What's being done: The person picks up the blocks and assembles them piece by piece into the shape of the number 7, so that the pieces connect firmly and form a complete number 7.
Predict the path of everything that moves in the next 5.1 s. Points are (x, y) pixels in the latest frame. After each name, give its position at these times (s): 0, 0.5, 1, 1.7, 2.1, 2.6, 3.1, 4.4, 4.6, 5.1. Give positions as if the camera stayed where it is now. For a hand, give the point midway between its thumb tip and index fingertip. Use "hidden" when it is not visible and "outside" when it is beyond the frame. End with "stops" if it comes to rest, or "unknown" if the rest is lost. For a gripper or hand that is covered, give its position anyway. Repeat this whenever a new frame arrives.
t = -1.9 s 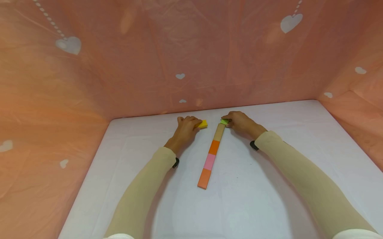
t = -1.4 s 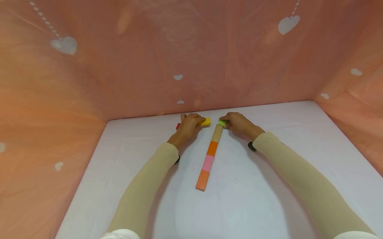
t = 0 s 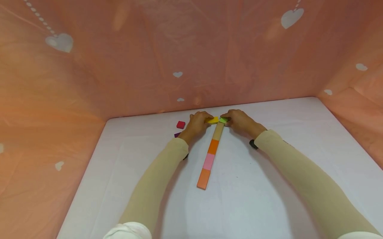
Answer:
left hand: (211, 122) (211, 122) (211, 122) (211, 122) (211, 121) (208, 121) (194, 123) (182, 135) stops

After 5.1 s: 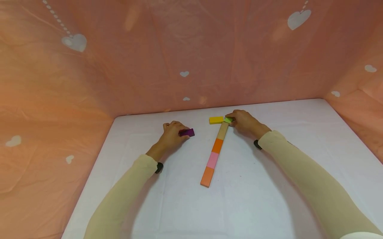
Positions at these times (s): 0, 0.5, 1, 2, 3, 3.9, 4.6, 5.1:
purple rectangular block: (187, 133) (187, 132) (187, 131) (190, 128) (195, 126) (201, 121) (202, 121) (204, 121)
left hand: (188, 133) (188, 132) (187, 132) (190, 130) (195, 127) (200, 122) (201, 122) (204, 122)

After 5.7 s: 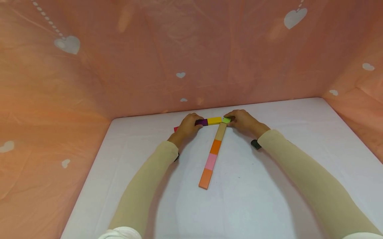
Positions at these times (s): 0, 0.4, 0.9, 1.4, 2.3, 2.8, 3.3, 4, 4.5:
left hand: (202, 123) (202, 123) (201, 123) (190, 125) (176, 131) stops

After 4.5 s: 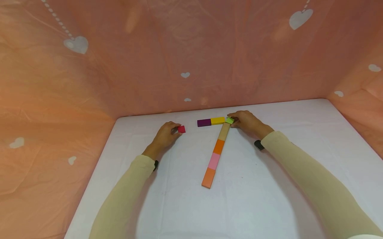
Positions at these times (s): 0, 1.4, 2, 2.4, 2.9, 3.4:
small red square block: (181, 129) (182, 126) (182, 125) (186, 124) (189, 123) (192, 123)
left hand: (179, 130) (180, 127) (180, 126) (184, 125) (187, 123) (190, 124)

